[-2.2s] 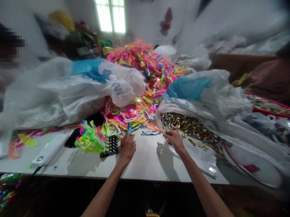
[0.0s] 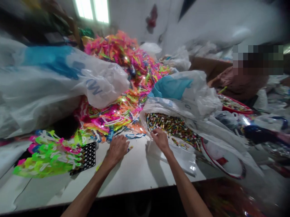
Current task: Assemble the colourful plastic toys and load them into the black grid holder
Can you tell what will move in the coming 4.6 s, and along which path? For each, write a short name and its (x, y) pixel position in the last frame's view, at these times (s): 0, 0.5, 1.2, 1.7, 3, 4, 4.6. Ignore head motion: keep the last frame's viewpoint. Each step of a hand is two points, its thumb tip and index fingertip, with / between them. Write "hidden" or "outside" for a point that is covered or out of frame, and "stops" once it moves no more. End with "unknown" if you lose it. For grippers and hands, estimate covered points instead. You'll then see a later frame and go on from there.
yellow-green plastic toy: (103, 163) (110, 167) stops
blue plastic toy: (135, 136) (127, 143) (128, 175) (134, 166) (119, 166) stops
orange plastic toy: hidden hidden hidden hidden (136, 134) (128, 196) (128, 203)
left hand: (129, 141)/(128, 142) (140, 140)/(142, 139) (138, 153)/(137, 158) (138, 156)/(136, 162) (139, 137)/(139, 132) (141, 161)/(142, 162) (141, 164)/(141, 170)
right hand: (151, 134)/(150, 133) (152, 131)/(151, 130) (140, 153)/(142, 148) (141, 155)/(142, 153) (165, 135)/(163, 134) (144, 154)/(141, 154) (144, 162)/(141, 160)

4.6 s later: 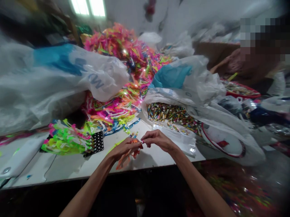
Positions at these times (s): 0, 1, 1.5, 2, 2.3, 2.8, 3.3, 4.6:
orange plastic toy: (127, 156) (128, 154) (128, 153) (131, 144) (122, 154) stops
orange plastic toy: hidden hidden hidden hidden (130, 133) (140, 141) (137, 151) (134, 155)
left hand: (142, 144)/(142, 149) (142, 149)/(142, 152) (143, 146)/(143, 153) (140, 144)/(135, 150) (133, 134)/(131, 136) (149, 142)/(143, 149) (147, 153)/(143, 159) (147, 151)/(141, 162)
right hand: (145, 142)/(142, 141) (145, 142)/(143, 141) (146, 143)/(144, 142) (145, 140)/(143, 135) (177, 126)/(176, 125) (151, 134)/(149, 135) (143, 143)/(141, 146) (143, 146)/(142, 148)

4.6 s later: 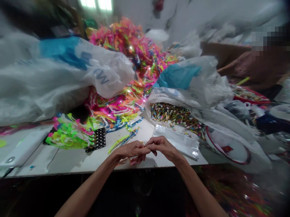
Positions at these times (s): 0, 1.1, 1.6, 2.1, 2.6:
orange plastic toy: (137, 154) (130, 145) (130, 145) (130, 145) hidden
blue plastic toy: (136, 122) (136, 122) (140, 122) (143, 120) (143, 143)
left hand: (151, 151)/(144, 162) (137, 128)/(135, 127) (137, 122)/(139, 122) (146, 124)/(145, 121) (153, 137)/(153, 136)
right hand: (147, 147)/(145, 148) (174, 123)/(172, 123) (176, 127)/(173, 124) (178, 126)/(178, 126) (157, 128)/(154, 128)

